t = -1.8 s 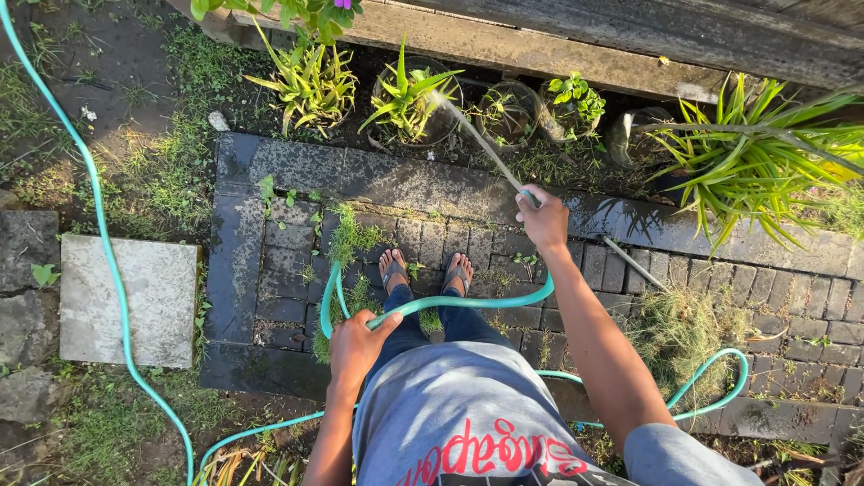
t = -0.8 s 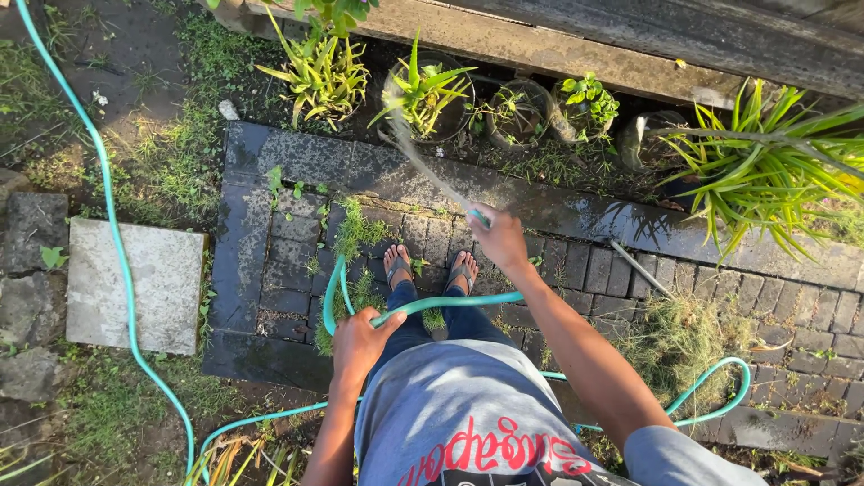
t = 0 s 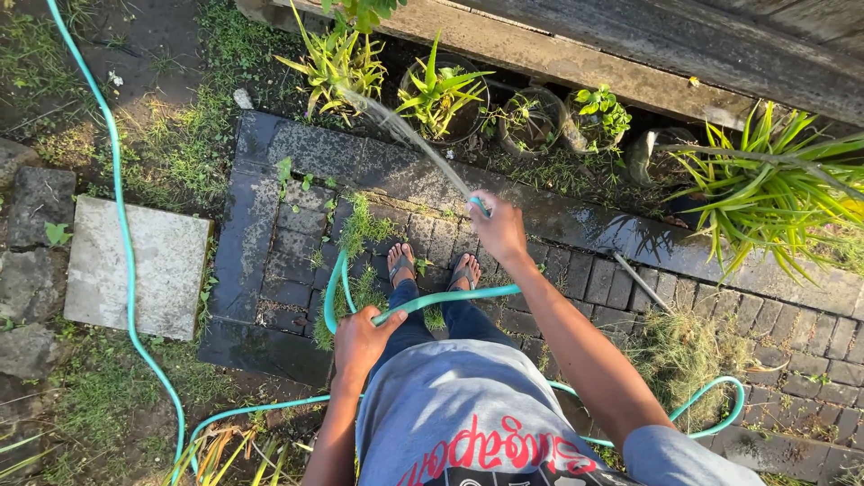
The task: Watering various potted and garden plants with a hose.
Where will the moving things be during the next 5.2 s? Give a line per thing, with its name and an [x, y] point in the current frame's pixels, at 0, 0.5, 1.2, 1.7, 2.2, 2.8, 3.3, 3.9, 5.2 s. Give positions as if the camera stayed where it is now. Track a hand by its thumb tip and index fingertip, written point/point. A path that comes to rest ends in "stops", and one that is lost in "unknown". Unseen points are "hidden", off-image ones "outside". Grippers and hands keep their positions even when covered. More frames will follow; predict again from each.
right hand: [469, 208]/[466, 201] [464, 210]/[467, 198] [452, 202]/[454, 191] [460, 192]/[460, 187] [458, 198]/[457, 188] [462, 205]/[461, 199] [471, 197]/[471, 188] stops

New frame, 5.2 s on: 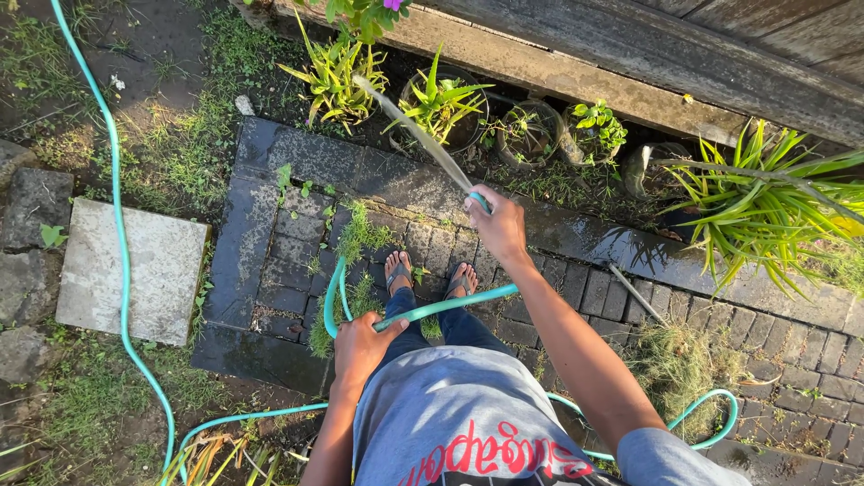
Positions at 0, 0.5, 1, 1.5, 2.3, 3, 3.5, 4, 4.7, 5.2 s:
turquoise garden hose: [451, 304] [451, 303] [451, 306] [451, 310] [470, 316] [501, 324] [562, 352] [443, 306] [208, 367] [160, 371]
left hand: [408, 322]/[379, 331] [408, 323]/[381, 329] [410, 323]/[383, 330] [411, 325]/[381, 335] [414, 322]/[386, 328] [444, 311]/[416, 310] [488, 313]/[459, 309] [369, 320]/[351, 337] [222, 424]/[249, 429] [200, 426]/[236, 428]
right hand: [469, 202]/[465, 195] [463, 203]/[459, 197] [459, 215]/[458, 208] [468, 218]/[463, 210] [523, 228]/[523, 221] [634, 278]/[633, 276] [727, 365]/[726, 363] [502, 210]/[498, 206] [127, 305]/[136, 300] [47, 341]/[63, 338]

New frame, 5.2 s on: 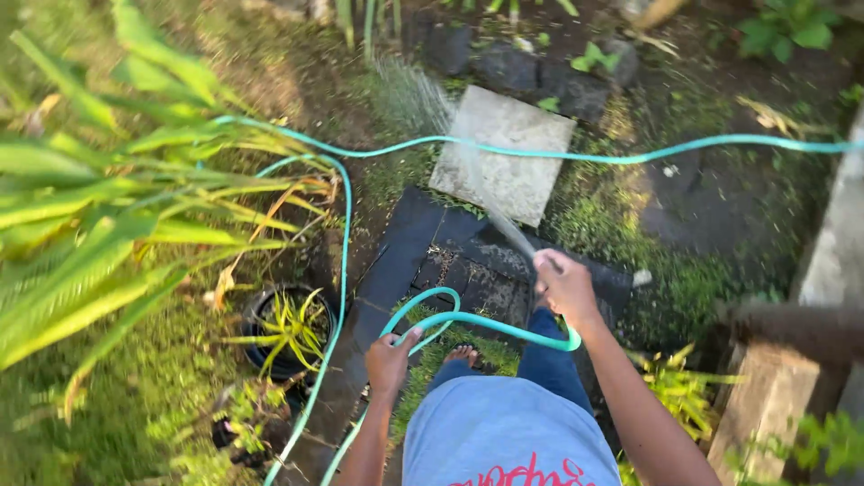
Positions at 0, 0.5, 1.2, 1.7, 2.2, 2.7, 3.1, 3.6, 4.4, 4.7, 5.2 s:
turquoise garden hose: [486, 323] [537, 279] [522, 304] [512, 366] [512, 384] [512, 363] [511, 360] [521, 341] [505, 348] [487, 361] [480, 395]
left hand: [419, 331]/[405, 352] [486, 324]/[476, 351] [494, 382]/[502, 404] [486, 439]/[497, 453] [478, 457]/[490, 470] [484, 436]/[496, 453] [485, 435]/[503, 452] [487, 421]/[501, 440] [484, 430]/[500, 446] [479, 444]/[500, 458] [477, 467]/[495, 475]
right hand: [542, 260]/[535, 257] [546, 199]/[541, 201] [488, 213]/[484, 209] [469, 273]/[466, 267] [466, 291]/[463, 284] [464, 281]/[460, 277] [463, 276]/[461, 275] [485, 232]/[482, 224] [459, 247]/[457, 242] [428, 270]/[427, 265] [414, 330]/[412, 325]

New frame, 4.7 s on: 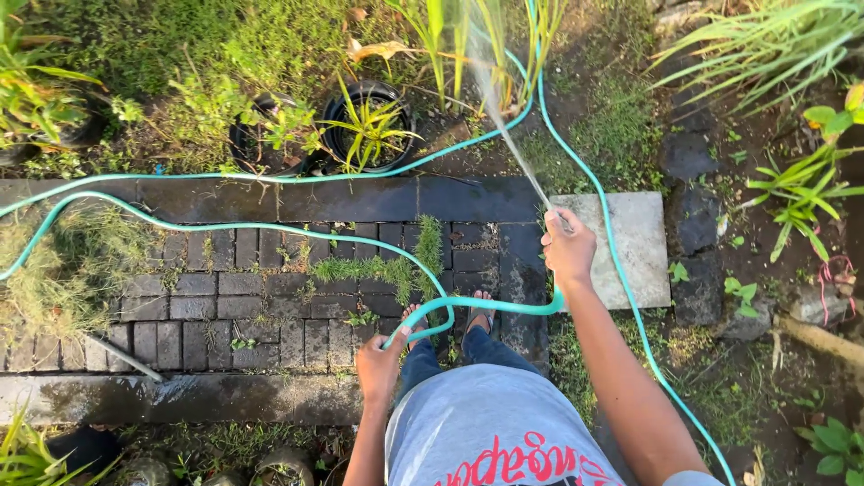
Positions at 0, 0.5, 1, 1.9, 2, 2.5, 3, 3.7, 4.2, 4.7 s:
turquoise garden hose: [486, 304] [453, 311] [453, 321] [452, 301] [451, 295] [424, 289] [408, 279] [395, 282] [393, 292] [379, 302]
left hand: [404, 330]/[397, 355] [384, 337]/[379, 357] [385, 346]/[377, 368] [387, 337]/[380, 358] [384, 336]/[379, 357] [364, 343]/[368, 365] [358, 342]/[359, 374] [355, 347]/[360, 378] stops
right hand: [549, 214]/[549, 211] [489, 225]/[488, 222] [479, 236]/[480, 233] [490, 205]/[483, 201] [477, 198]/[472, 193] [437, 174]/[433, 174] [403, 131]/[398, 134] [365, 136]/[362, 138] [342, 179]/[343, 172] [313, 222]/[313, 217]

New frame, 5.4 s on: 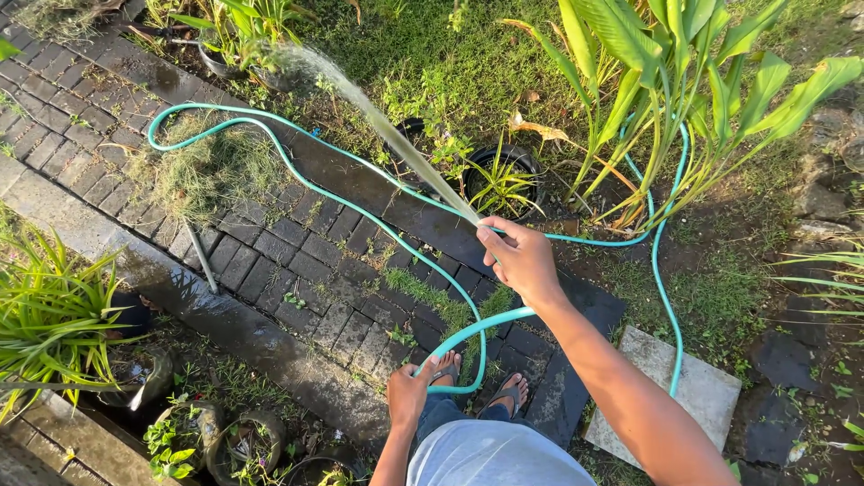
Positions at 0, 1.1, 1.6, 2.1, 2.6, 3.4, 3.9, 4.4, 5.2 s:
turquoise garden hose: [483, 324] [483, 326] [484, 325] [483, 325] [485, 324] [594, 336] [609, 322] [575, 393] [715, 432]
left hand: [434, 359]/[424, 380] [434, 360]/[424, 383] [436, 359]/[426, 383] [436, 360]/[425, 382] [434, 362]/[422, 383] [469, 336]/[449, 353] [477, 338]/[458, 354] [471, 336]/[446, 345] [640, 343]/[603, 338]
right hand: [481, 232]/[478, 226] [480, 234]/[476, 228] [482, 234]/[478, 228] [479, 235]/[476, 229] [480, 240]/[475, 236] [773, 230]/[761, 226] [826, 197]/[812, 194] [724, 367]/[717, 364] outside

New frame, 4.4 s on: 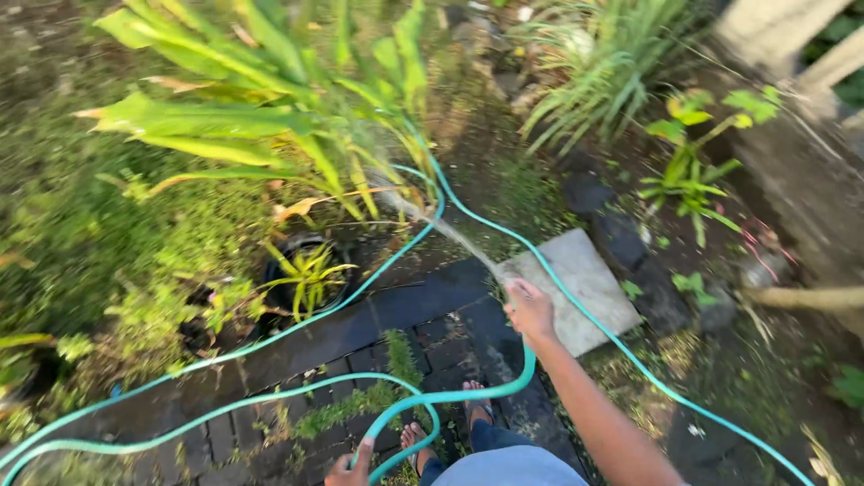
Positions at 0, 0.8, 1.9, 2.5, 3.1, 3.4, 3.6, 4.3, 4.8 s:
turquoise garden hose: [466, 396] [551, 326] [473, 169] [481, 117] [491, 128] [494, 130] [492, 132] [490, 147] [491, 151]
left hand: [370, 437]/[364, 461] [454, 325]/[437, 344] [394, 207]/[381, 228] [403, 165]/[392, 189] [417, 178]/[405, 202] [418, 180]/[406, 205] [415, 180]/[405, 205] [420, 176]/[408, 201] [425, 170]/[414, 195]
right hand: [512, 283]/[511, 281] [695, 291]/[689, 289] [570, 91]/[568, 95] [558, 27]/[555, 30] [558, 21]/[553, 26] [559, 25]/[554, 30] [554, 29]/[550, 34] [557, 65]/[552, 70] [550, 82]/[546, 86]

